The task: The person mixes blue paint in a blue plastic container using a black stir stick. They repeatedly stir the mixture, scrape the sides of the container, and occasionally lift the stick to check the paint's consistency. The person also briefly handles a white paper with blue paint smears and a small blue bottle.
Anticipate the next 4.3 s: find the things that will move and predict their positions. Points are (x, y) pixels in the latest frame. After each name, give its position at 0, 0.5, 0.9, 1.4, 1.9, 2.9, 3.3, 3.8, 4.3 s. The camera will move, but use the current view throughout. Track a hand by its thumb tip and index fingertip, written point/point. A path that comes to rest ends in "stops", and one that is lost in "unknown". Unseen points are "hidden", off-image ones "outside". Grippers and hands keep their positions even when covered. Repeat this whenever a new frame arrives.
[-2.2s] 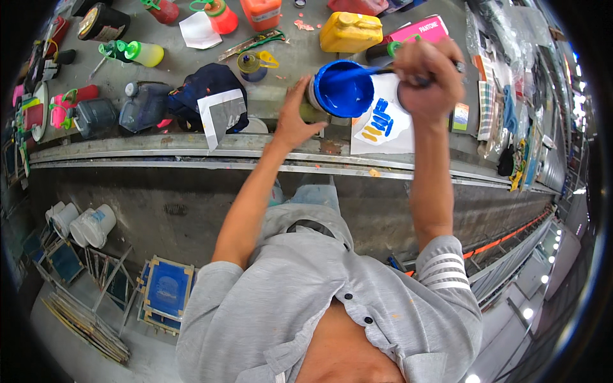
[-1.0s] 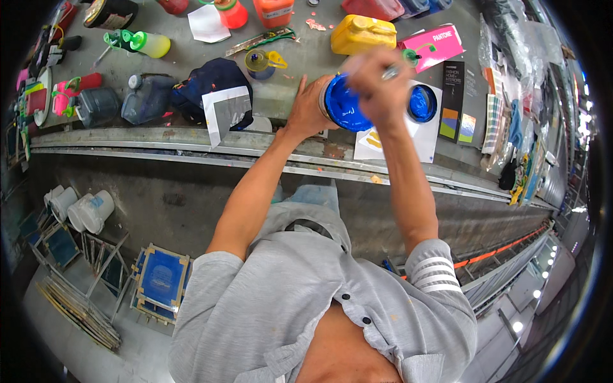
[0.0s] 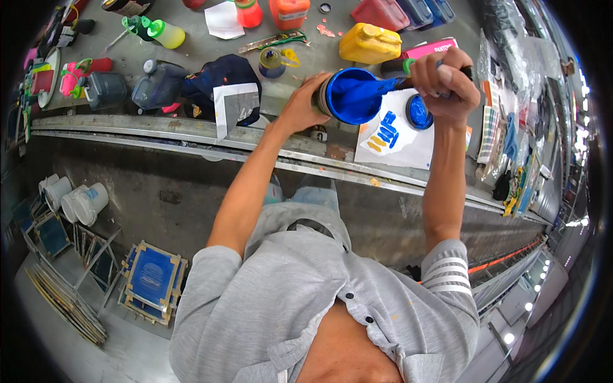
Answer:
open tub of blue paint: (350, 97) (345, 98) (349, 97) (351, 100) (350, 98) (349, 100) (353, 99) (333, 91) (353, 100)
black-handled stirring spatula: (402, 83) (385, 98) (385, 77) (400, 79) (406, 85) (385, 80) (387, 121) (363, 110) (389, 87)
left hand: (333, 120)/(331, 74) (341, 122)/(333, 77) (339, 121)/(333, 76) (339, 124)/(335, 78) (331, 123)/(325, 74) (339, 122)/(332, 78) (355, 122)/(327, 82) (341, 122)/(329, 79) (346, 122)/(333, 79)
right hand: (446, 73)/(452, 85) (369, 111)/(393, 105) (403, 47)/(414, 69) (438, 42)/(441, 56) (455, 76)/(460, 89) (364, 62)/(379, 78) (424, 111)/(414, 120) (334, 129)/(357, 121) (405, 59)/(400, 76)

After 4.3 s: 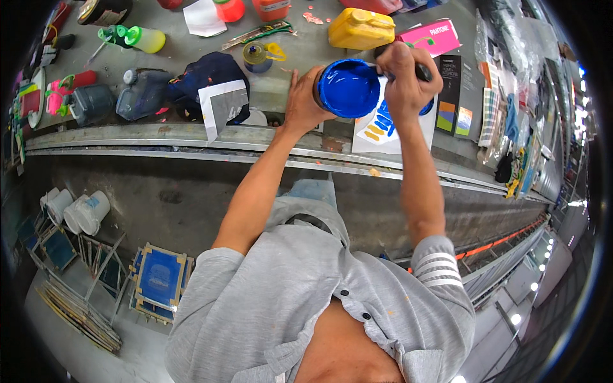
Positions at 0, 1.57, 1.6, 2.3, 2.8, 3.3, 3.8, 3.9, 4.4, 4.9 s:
black-handled stirring spatula: (384, 73) (380, 66) (385, 65) (305, 77) (318, 89) (317, 101) (312, 97) (312, 96) (321, 93) (277, 100)
left hand: (341, 111)/(324, 68) (350, 112)/(320, 75) (348, 113)/(318, 77) (282, 144)/(273, 136) (358, 80)/(350, 71) (320, 81)/(308, 77) (302, 65)/(294, 72) (303, 65)/(294, 72) (300, 63)/(294, 73) (263, 159)/(259, 152)
right hand: (400, 43)/(395, 62) (409, 35)/(407, 58) (420, 27)/(417, 50) (457, 89)/(448, 96) (418, 127)/(418, 133) (374, 143)/(383, 118) (356, 144)/(365, 122) (355, 145)/(364, 123) (366, 142)/(375, 121) (393, 132)/(398, 125)

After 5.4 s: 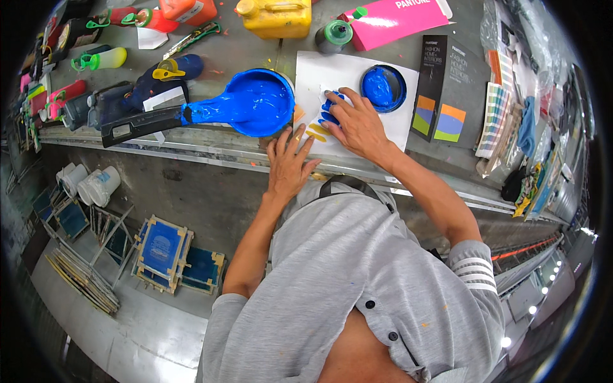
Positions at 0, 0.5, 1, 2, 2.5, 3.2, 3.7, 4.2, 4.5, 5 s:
white paper scrap with blue and yellow smears: (326, 116) (326, 116) (326, 116) (326, 116) (326, 116) (326, 116) (327, 114) (392, 134) (411, 159) (395, 238)
left hand: (318, 161)/(312, 139) (319, 163)/(311, 141) (320, 164)/(311, 141) (317, 163)/(311, 140) (303, 146)/(299, 124) (305, 137)/(296, 111) (303, 134)/(294, 110) (306, 125)/(310, 113) (315, 96)/(354, 98) (288, 219)/(331, 191)
right hand: (328, 125)/(336, 112) (325, 130)/(330, 119) (325, 129)/(331, 118) (345, 111)/(351, 104) (370, 132)/(365, 135) (366, 127)/(361, 125) (357, 120)/(361, 126) (408, 132)/(415, 135) (469, 184)/(473, 171) (455, 219)/(460, 211)

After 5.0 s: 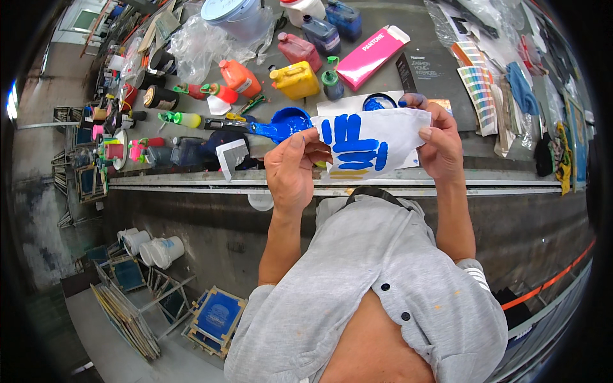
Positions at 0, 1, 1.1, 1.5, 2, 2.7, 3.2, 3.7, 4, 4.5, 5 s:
white paper scrap with blue and yellow smears: (366, 142) (377, 145) (376, 144) (374, 147) (391, 142) (382, 139) (381, 140) (482, 182) (499, 215) (486, 192) (451, 175)
left hand: (293, 136)/(320, 130) (318, 132)/(328, 127) (317, 132)/(326, 127) (316, 130)/(323, 127) (345, 141)/(349, 136) (336, 139)/(340, 135) (334, 139)/(339, 137) (422, 179)/(424, 175) (447, 211)/(448, 210) (437, 205)/(439, 201) (436, 159)/(441, 173)
right hand: (423, 131)/(428, 128) (429, 137)/(434, 134) (428, 136)/(432, 133) (425, 133)/(431, 131) (429, 127)/(438, 128) (420, 127)/(429, 129) (421, 130)/(429, 130) (524, 164)/(526, 166) (535, 183)/(540, 190) (515, 158)/(523, 163) (468, 126)/(469, 118)

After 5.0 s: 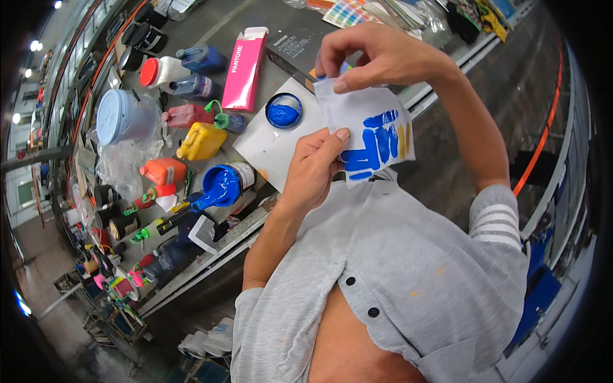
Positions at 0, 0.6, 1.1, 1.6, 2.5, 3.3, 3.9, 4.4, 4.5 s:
white paper scrap with blue and yellow smears: (368, 128) (283, 102) (288, 100) (312, 109) (306, 111) (215, 130) (219, 134) (224, 134) (226, 133)
left hand: (339, 130)/(358, 134) (269, 116)/(291, 101) (288, 110)/(301, 111) (314, 112)/(324, 109) (308, 116)/(317, 111) (215, 146)/(229, 123) (218, 150)/(230, 127) stops
right hand: (339, 78)/(338, 68) (399, 55)/(372, 35) (302, 175)/(294, 167) (238, 197)/(223, 189) (232, 185)/(223, 174) (297, 173)/(308, 150) (297, 175)/(304, 158) (296, 174)/(306, 150) (299, 175)/(308, 150)

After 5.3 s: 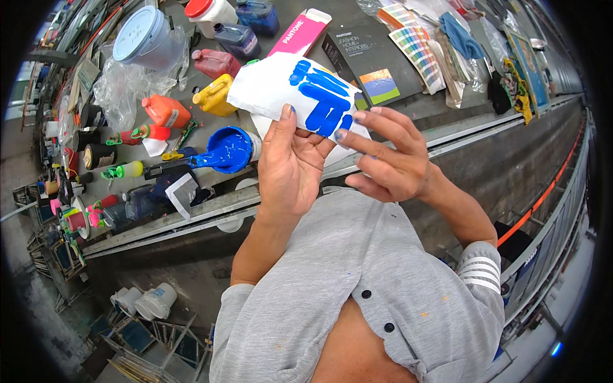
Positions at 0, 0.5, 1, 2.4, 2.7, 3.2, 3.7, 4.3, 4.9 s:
white paper scrap with blue and yellow smears: (295, 93) (304, 93) (316, 97) (359, 109) (331, 115) (292, 143) stops
left hand: (279, 110)/(303, 90) (286, 108)/(310, 92) (294, 117)/(320, 98) (346, 136)/(358, 143) (323, 140)/(331, 143) (293, 160)/(298, 159) (291, 157)/(302, 162) (279, 197)/(286, 206) (285, 204)/(287, 207)
right hand: (349, 178)/(370, 161) (352, 174)/(373, 157) (418, 81)/(385, 99) (384, 81)/(378, 79) (374, 85)/(368, 84) (393, 110)/(386, 111) (370, 128)/(359, 135) (417, 136)/(406, 155) (413, 139)/(405, 157)

